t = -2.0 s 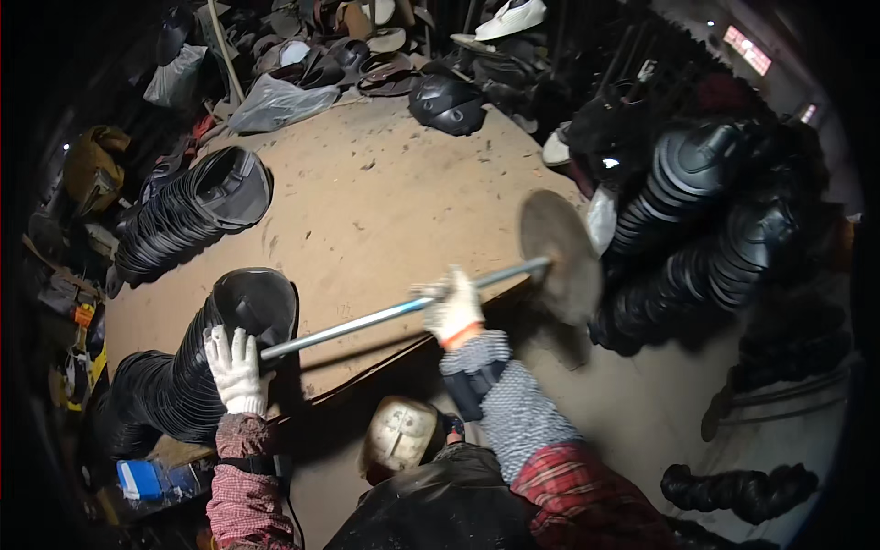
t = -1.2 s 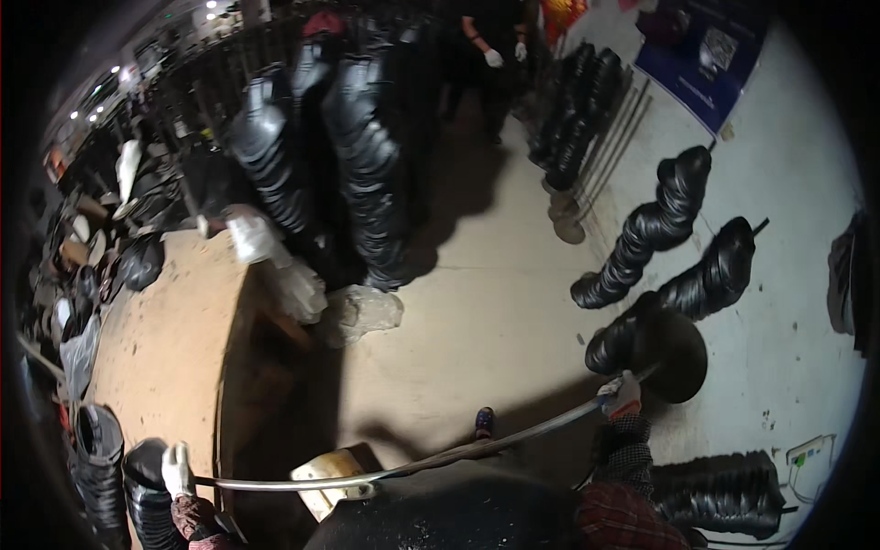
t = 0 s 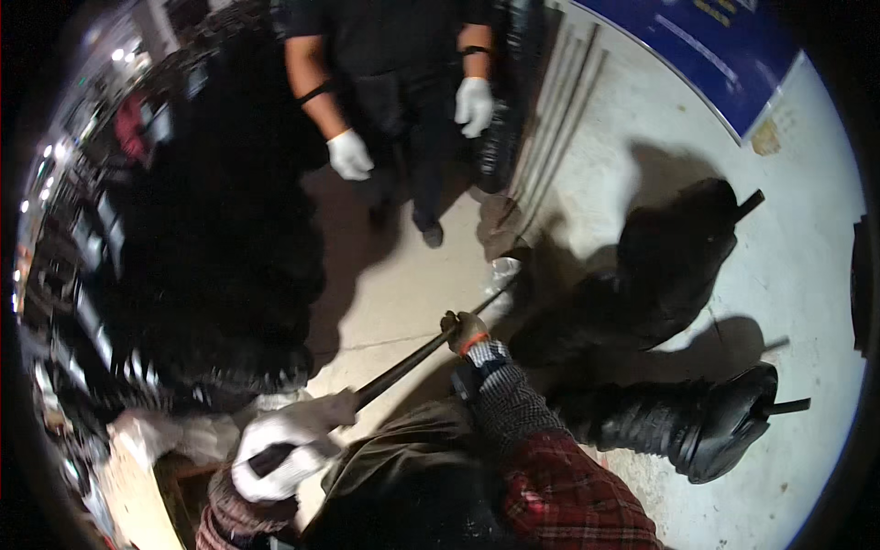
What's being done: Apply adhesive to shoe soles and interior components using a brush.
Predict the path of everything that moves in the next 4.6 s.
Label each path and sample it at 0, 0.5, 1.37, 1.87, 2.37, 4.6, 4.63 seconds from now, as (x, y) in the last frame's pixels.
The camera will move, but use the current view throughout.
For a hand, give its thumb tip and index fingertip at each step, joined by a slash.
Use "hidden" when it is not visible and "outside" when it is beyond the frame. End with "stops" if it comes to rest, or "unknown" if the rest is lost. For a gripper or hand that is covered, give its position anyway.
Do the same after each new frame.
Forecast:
metal rod with disc base: (424, 353) (561, 209) (522, 204) (522, 204) hidden hidden hidden
left hand: (328, 455)/(336, 457) (504, 248)/(501, 230) (274, 433)/(276, 433) (445, 526)/(445, 510) unknown
right hand: (460, 313)/(453, 314) (568, 207)/(557, 202) (498, 499)/(500, 500) outside outside unknown

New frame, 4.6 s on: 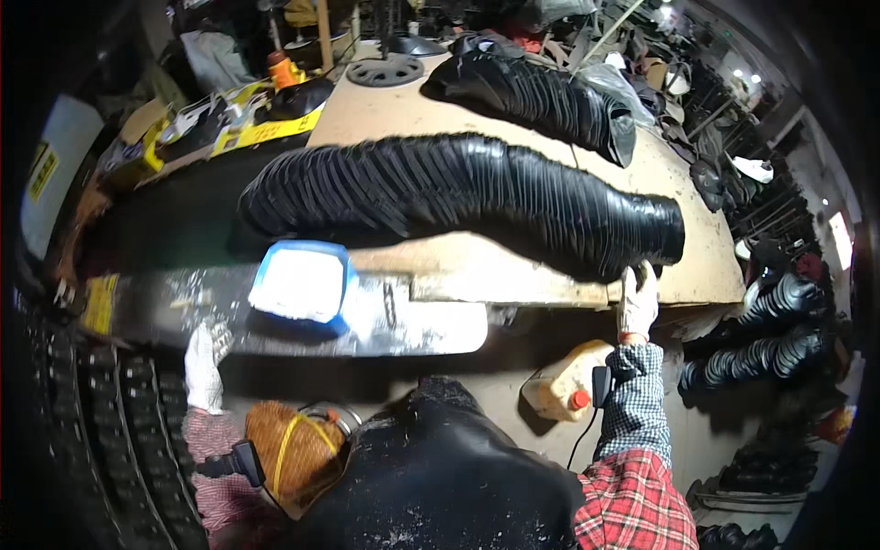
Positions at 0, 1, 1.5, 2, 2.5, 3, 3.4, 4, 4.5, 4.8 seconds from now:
long stack of black shoe uppers: (467, 183) (513, 216) (450, 218) (420, 233) (355, 209) stops
wooden-handled glue brush: hidden hidden hidden hidden (194, 303) (194, 303) (193, 305) (196, 311) (198, 312) (213, 313)
left hand: (203, 336)/(214, 325) (470, 142)/(468, 149) (404, 152)/(407, 157) (283, 147)/(290, 144) (250, 399)/(250, 417) (188, 404)/(200, 412) (179, 323)/(188, 314) (186, 298)/(193, 293) (191, 368)/(199, 374) (132, 322)/(140, 325)
right hand: (627, 272)/(643, 262) (700, 263)/(704, 257) (671, 250)/(664, 254) (653, 279)/(661, 267) (474, 398)/(480, 404) (335, 370)/(339, 362) (187, 323)/(177, 303) (188, 315)/(184, 301) (186, 312)/(186, 294) (196, 309)/(197, 311)

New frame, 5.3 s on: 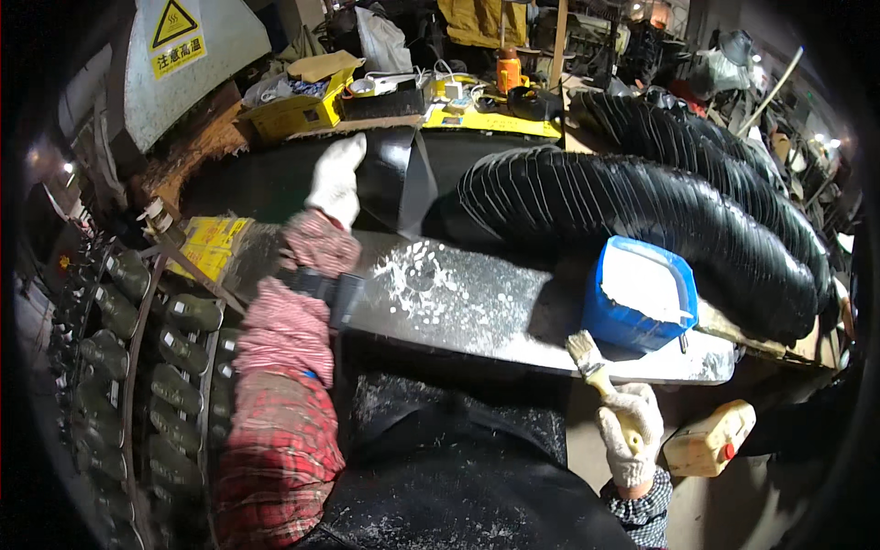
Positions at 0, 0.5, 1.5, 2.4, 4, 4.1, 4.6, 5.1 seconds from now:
wooden-handled glue brush: (601, 381) (590, 379) (659, 314) (353, 271) (492, 306) (498, 307) (460, 337) (625, 315)
black shoe upper: (392, 179) (378, 282) (385, 305) (406, 239) (287, 182) stops
left hand: (359, 140)/(359, 138) (363, 302)/(360, 285) (384, 324)/(390, 320) (395, 314)/(404, 309) (318, 203)/(320, 194) (345, 204)/(353, 199) (90, 299)/(72, 317) (111, 355)/(121, 323)
right hand: (602, 414)/(609, 399) (608, 404)/(613, 384) (670, 308)/(661, 305) (344, 297)/(333, 279) (494, 300)/(497, 298) (498, 307)/(496, 300) (457, 339)/(456, 333) (633, 321)/(633, 308)

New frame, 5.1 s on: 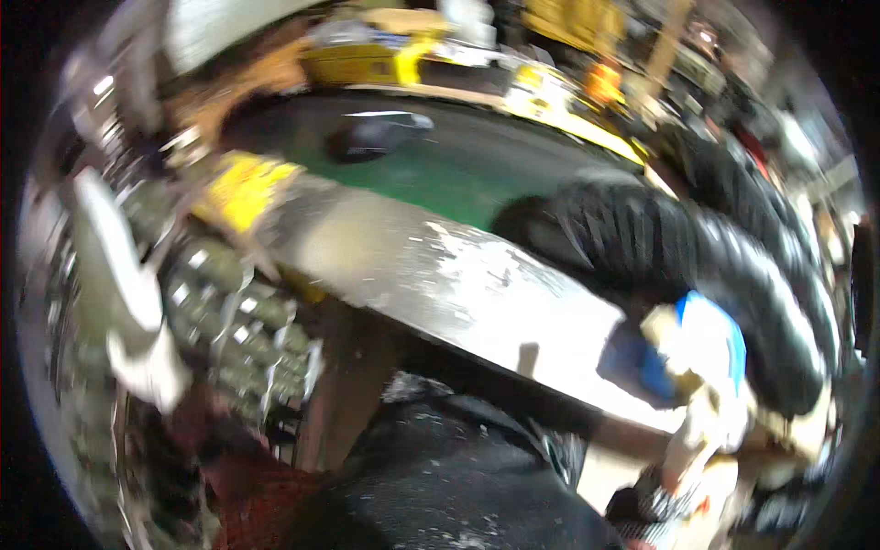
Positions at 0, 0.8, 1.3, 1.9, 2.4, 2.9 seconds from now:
wooden-handled glue brush: (687, 378) (610, 345) (525, 305) (491, 389) (504, 273) (589, 342)
green shoe last with white sole: (113, 261) (428, 340) (418, 343) (426, 329) (399, 337) (368, 161)
left hand: (107, 313)/(125, 271) (378, 352)/(431, 367) (366, 360)/(416, 379) (383, 340)/(429, 344) (357, 348)/(393, 355) (339, 192)/(357, 193)
right hand: (701, 391)/(700, 376) (627, 352)/(623, 343) (491, 308)/(492, 302) (514, 379)/(508, 364) (503, 283)/(497, 268) (593, 370)/(598, 351)

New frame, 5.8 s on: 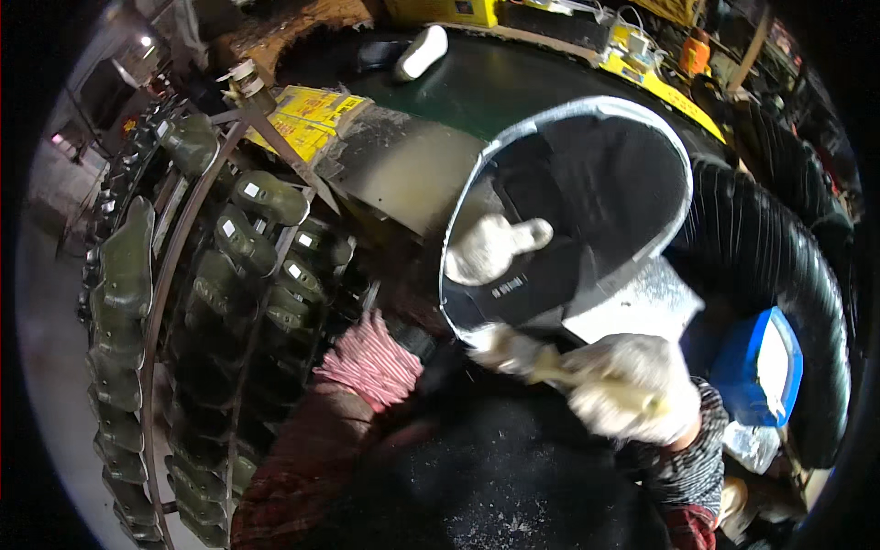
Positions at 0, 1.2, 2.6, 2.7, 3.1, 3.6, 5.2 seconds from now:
wooden-handled glue brush: (557, 371) (621, 339) (598, 252) (610, 221) (585, 227) (555, 337) (686, 362)
black shoe upper: (571, 213) (479, 44) stops
green shoe last with white sole: (187, 140) (187, 140) (514, 291) (505, 293) (509, 296) (493, 299) (552, 55)
left hand: (522, 239)/(532, 247) (304, 73)/(262, 76) (439, 299)/(497, 316) (437, 317)/(484, 324) (453, 327)/(488, 337) (450, 285)/(498, 305) (628, 165)/(646, 181)
right hand: (590, 383)/(578, 362) (640, 342)/(636, 337) (610, 261)/(608, 251) (620, 229)/(611, 227) (592, 238)/(589, 240) (603, 362)/(602, 345) (681, 393)/(694, 368)

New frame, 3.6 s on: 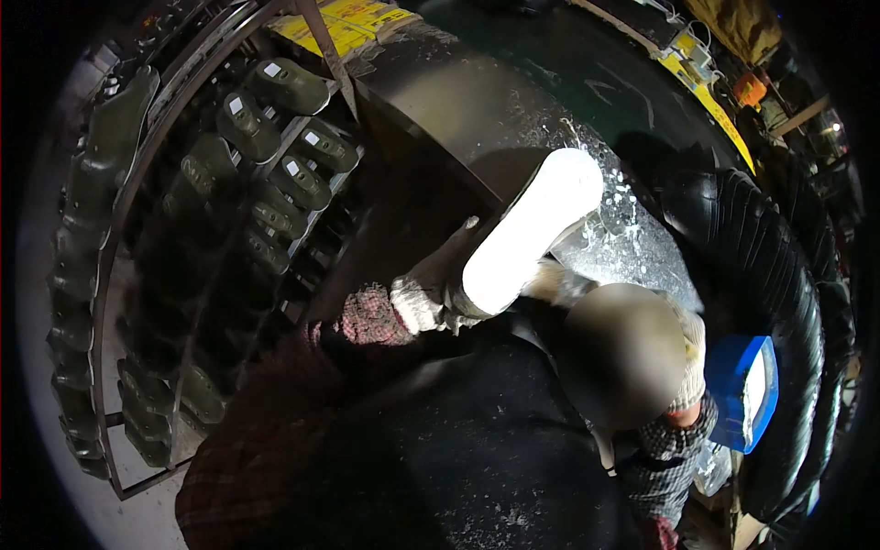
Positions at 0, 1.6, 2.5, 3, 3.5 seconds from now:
wooden-handled glue brush: (577, 293) (692, 360) (680, 398) (675, 344) (761, 441)
green shoe last with white sole: (527, 234) (646, 26) stops
black shoe upper: hidden hidden (633, 120) (427, 47) outside
small bunch of black shoe uppers: hidden (674, 191) (639, 128) (447, 62) (447, 62)
left hand: (467, 214)/(512, 248) (671, 158)/(682, 180) (563, 53)/(588, 46) (435, 27)/outside outside
right hand: (623, 333)/(622, 316) (679, 390)/(698, 368) (669, 426)/(687, 412) (662, 364)/(677, 341) (749, 450)/(762, 445)

